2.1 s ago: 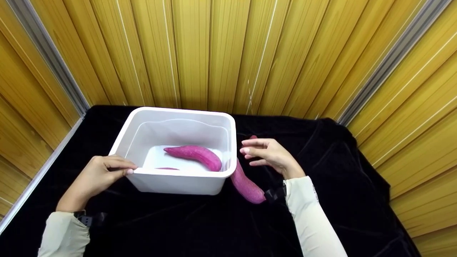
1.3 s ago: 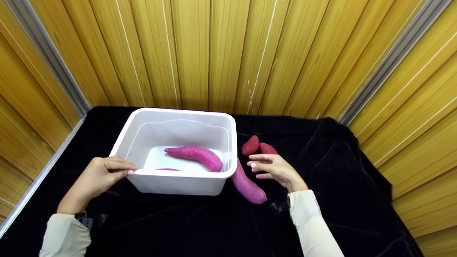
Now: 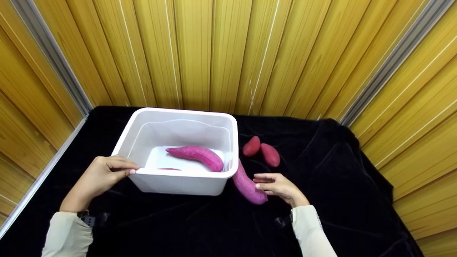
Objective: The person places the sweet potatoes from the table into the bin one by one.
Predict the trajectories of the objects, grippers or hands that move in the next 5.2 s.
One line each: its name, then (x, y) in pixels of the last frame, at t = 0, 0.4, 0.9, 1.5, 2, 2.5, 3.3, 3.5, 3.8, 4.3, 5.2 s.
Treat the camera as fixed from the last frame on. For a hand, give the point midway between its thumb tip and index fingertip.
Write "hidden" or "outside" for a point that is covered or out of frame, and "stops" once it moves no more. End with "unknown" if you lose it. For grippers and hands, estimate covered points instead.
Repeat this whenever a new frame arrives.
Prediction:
long purple sweet potato: (246, 186) (246, 186) (246, 185) (246, 186) (246, 185) (246, 185) (247, 185) (247, 183) (249, 179) (252, 171) (253, 161)
right hand: (259, 183) (258, 188) (258, 191) (258, 191) (258, 191) (258, 191) (258, 191) (259, 190) (261, 187) (265, 180) (268, 170)

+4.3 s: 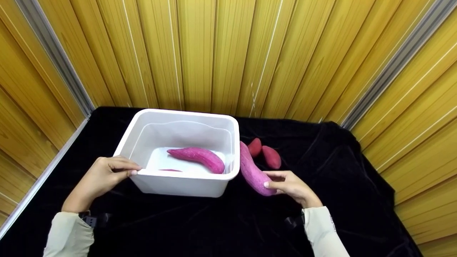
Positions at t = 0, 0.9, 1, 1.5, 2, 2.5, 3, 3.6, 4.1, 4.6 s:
long purple sweet potato: (253, 173) (254, 164) (255, 162) (255, 155) (254, 150) (251, 145) (245, 140) (234, 136) (224, 132) (215, 131)
right hand: (266, 182) (270, 173) (270, 171) (270, 164) (271, 159) (268, 154) (262, 150) (251, 146) (242, 142) (234, 141)

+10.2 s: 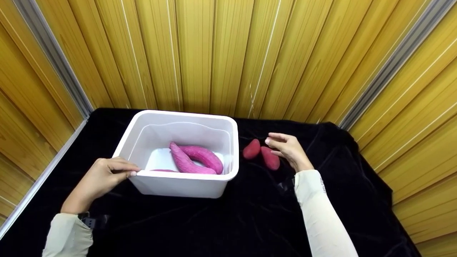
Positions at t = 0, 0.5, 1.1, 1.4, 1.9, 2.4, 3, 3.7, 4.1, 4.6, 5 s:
right hand: (271, 140) (281, 144) (283, 154) (281, 158) (280, 161) (279, 162) (279, 162) (282, 163) (282, 163) (281, 160) (279, 157)

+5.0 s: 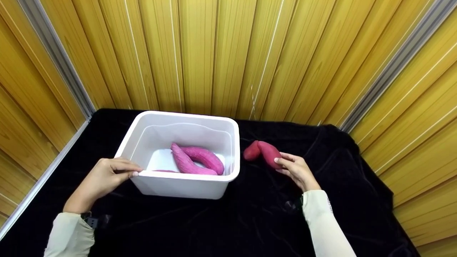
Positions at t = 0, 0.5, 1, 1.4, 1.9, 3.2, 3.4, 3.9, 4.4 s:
short red sweet potato: (270, 155) (266, 152) (265, 150) (263, 147) (258, 145) (245, 141) (242, 140) (237, 138) (231, 136)
right hand: (280, 159) (277, 155) (275, 153) (274, 150) (269, 149) (257, 145) (255, 143) (250, 141) (243, 139)

